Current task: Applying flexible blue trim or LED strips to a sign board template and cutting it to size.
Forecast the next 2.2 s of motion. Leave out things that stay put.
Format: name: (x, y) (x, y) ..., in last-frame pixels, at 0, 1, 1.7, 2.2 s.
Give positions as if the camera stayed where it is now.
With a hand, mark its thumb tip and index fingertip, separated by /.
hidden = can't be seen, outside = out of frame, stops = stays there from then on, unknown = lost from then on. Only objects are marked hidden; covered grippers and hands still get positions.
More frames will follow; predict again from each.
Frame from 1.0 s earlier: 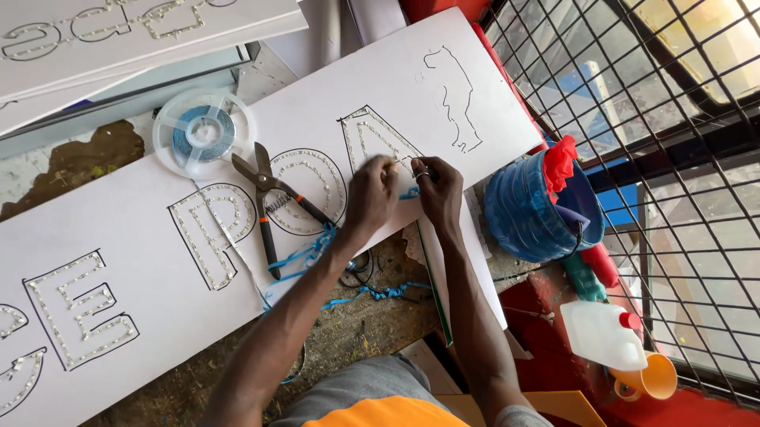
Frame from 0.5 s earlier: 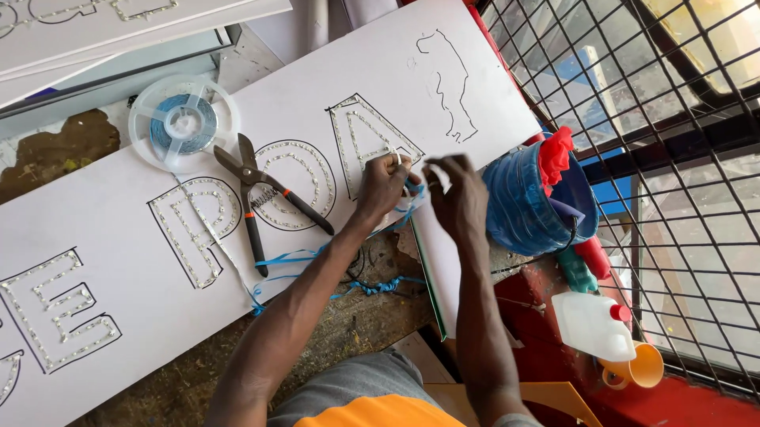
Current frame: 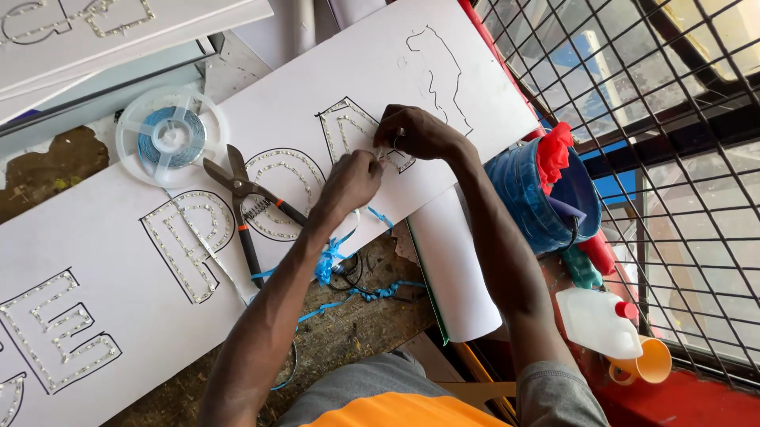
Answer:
blue backing tape ribbon: (378, 216) (351, 218) (360, 235) (365, 216)
left hand: (382, 167)/(380, 181) (365, 167)/(363, 175) (389, 177)/(387, 181) (373, 174)/(372, 184)

